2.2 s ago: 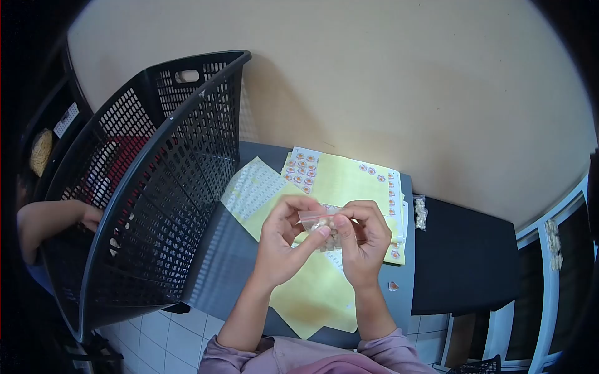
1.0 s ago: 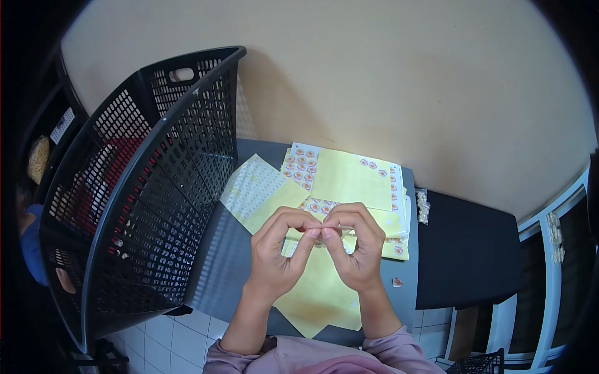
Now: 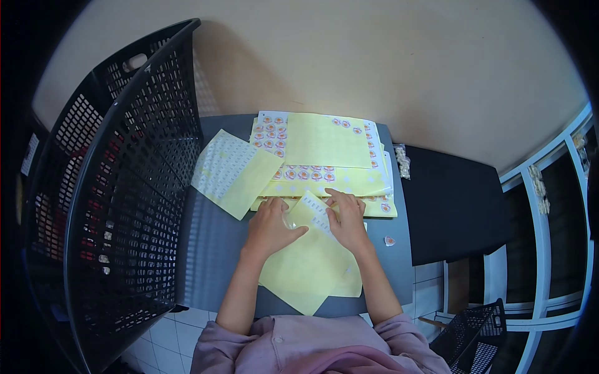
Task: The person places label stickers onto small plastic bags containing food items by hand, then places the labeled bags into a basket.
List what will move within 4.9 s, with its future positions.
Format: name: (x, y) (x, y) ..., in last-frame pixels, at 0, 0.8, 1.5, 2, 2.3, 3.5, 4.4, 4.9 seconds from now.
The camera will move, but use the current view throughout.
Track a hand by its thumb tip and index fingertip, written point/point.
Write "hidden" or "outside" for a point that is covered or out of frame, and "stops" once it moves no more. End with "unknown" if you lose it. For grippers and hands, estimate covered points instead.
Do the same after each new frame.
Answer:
small clear bag of white snacks: (288, 223) (280, 208) (283, 205) (280, 203) (266, 194) (303, 219) (313, 223) (314, 230)
yellow sheet with two rows of white labels: (309, 256) (306, 252) (303, 256) (309, 258) (321, 259) stops
left hand: (304, 228)/(283, 210) (299, 222)/(299, 200) (307, 220)/(300, 203) (294, 217)/(274, 196) (278, 207)/(264, 193) (308, 227)/(302, 209) (318, 232)/(312, 210) (322, 238)/(320, 215)
right hand: (331, 209)/(329, 191) (312, 226)/(317, 214) (316, 220)/(318, 218) (329, 209)/(330, 207) (327, 208)/(329, 203) (323, 215)/(332, 200) (321, 218)/(333, 205) (322, 222)/(333, 195)

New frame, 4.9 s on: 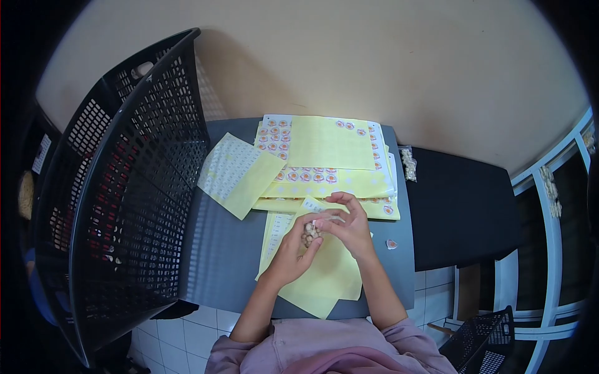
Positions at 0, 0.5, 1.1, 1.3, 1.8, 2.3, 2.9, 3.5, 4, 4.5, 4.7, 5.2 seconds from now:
small clear bag of white snacks: (312, 231) (313, 230) (318, 227) (318, 222) (387, 228) (411, 184) stops
small clear bag of white snacks: hidden hidden hidden hidden hidden hidden hidden (106, 234) (106, 234) (118, 228) (123, 226) hidden
small white label sticker: (314, 222) (315, 219) (319, 217) (320, 216) (392, 222) (413, 180) hidden hidden hidden hidden hidden hidden
left hand: (319, 239)/(316, 216) (314, 227)/(320, 215) (319, 231)/(322, 219) (320, 227)/(324, 213) (391, 239)/(385, 204) (294, 247)/(289, 234) outside unknown
right hand: (319, 223)/(331, 196) (325, 220)/(330, 196) (317, 223)/(331, 217) (325, 229)/(338, 215) (385, 240)/(390, 224) (412, 193)/(416, 192) (414, 176)/(420, 164) (63, 291)/(52, 252) (60, 276)/(64, 260) (63, 260)/(69, 248) (64, 262)/(68, 247) (88, 257)/(83, 210)

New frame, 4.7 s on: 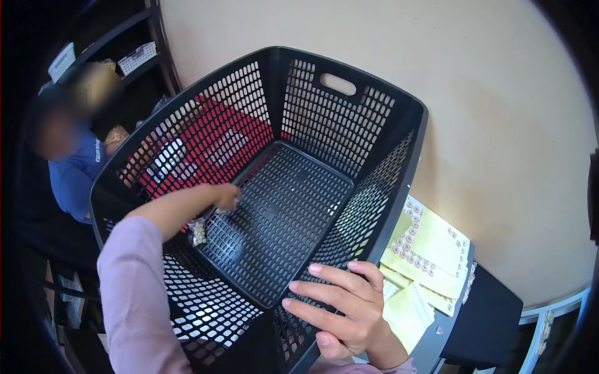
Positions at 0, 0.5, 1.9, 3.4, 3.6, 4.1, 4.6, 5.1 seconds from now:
small clear bag of white snacks: (225, 208) (421, 137) (443, 321) (447, 306) (447, 308) (443, 310) (437, 308) (435, 303)
left hand: (232, 209)/(232, 199) (431, 79)/(418, 51) (446, 318)/(453, 300) (444, 306)/(459, 270) (445, 308)/(457, 267) (442, 307)/(455, 278) (436, 316)/(440, 300) (438, 311)/(437, 299)
right hand: (313, 331)/(293, 301) (384, 336)/(406, 305) (451, 317)/(467, 305) (445, 304)/(455, 289) (447, 305)/(456, 294) (448, 302)/(458, 295) (447, 308)/(466, 289) (443, 304)/(465, 288)

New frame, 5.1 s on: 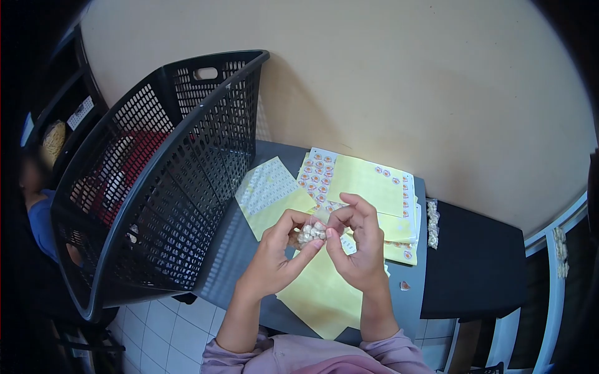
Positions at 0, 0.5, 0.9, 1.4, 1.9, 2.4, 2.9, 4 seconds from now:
small clear bag of white snacks: (311, 231) (307, 233) (298, 232) (294, 232) (301, 237) (310, 238) (307, 240) (308, 243)
left hand: (322, 242)/(315, 225) (317, 235)/(315, 222) (313, 236)/(305, 230) (309, 232)/(305, 228) (311, 235)/(300, 235) (308, 234)/(305, 229) (294, 232)/(291, 228) (297, 237)/(291, 236)
right hand: (327, 230)/(342, 196) (321, 231)/(336, 218) (314, 231)/(330, 218) (315, 231)/(324, 207) (316, 230)/(327, 216) (323, 227)/(338, 207) (316, 232)/(321, 227) (312, 241)/(319, 236)

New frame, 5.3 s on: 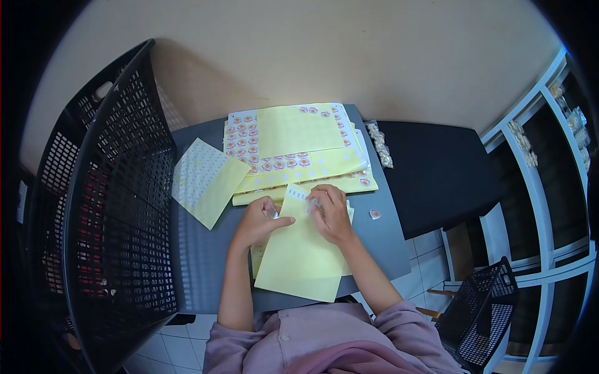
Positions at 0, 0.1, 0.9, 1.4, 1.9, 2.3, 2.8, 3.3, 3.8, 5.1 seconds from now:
small clear bag of white snacks: (271, 214) (270, 217) (264, 240) (264, 239) (249, 224) (251, 211) (276, 211) (275, 209) (287, 203) (288, 219)
small white label sticker: hidden hidden hidden (302, 206) (318, 198) (324, 199) (329, 193) (328, 204) (311, 216) (308, 215)
left hand: (293, 218)/(273, 216) (295, 219)/(275, 217) (294, 218)/(285, 217) (290, 216)/(283, 216) (248, 188)/(248, 208) (250, 215)/(243, 197) (284, 219)/(276, 201) (281, 215)/(274, 201) (304, 220)/(306, 210) (296, 226)/(285, 200)
right hand: (315, 208)/(313, 197) (314, 213)/(313, 202) (304, 221)/(307, 209) (305, 219)/(304, 210) (324, 199)/(320, 193) (330, 196)/(326, 193) (330, 192)/(330, 189) (340, 193)/(330, 182) (327, 194)/(313, 186) (311, 215)/(311, 210)

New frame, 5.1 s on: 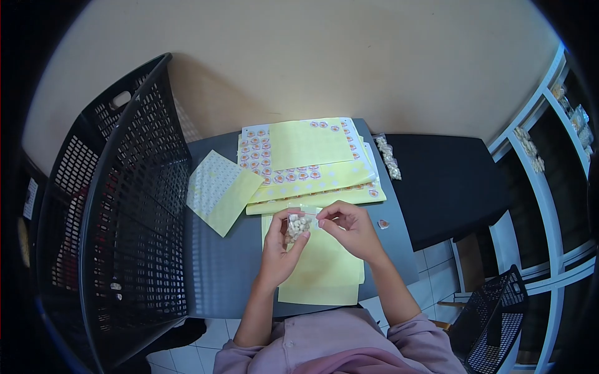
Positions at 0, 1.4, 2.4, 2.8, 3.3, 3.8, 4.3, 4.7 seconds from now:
small clear bag of white snacks: (299, 226) (310, 229) (344, 236) (354, 230) (399, 182) (398, 182) hidden hidden
small white label sticker: (318, 223) (318, 224) (344, 225) (354, 225) (400, 178) hidden hidden hidden
left hand: (306, 233)/(296, 208) (319, 235)/(316, 218) (355, 242)/(357, 226) (364, 239)/(353, 220) (322, 244)/(302, 216) (278, 265)/(261, 243) (184, 364)/(184, 356) outside
right hand: (321, 222)/(321, 218) (321, 223)/(329, 198) (349, 230)/(355, 203) (359, 250)/(358, 228) (399, 189)/(397, 190) (401, 191)/(410, 181) unknown

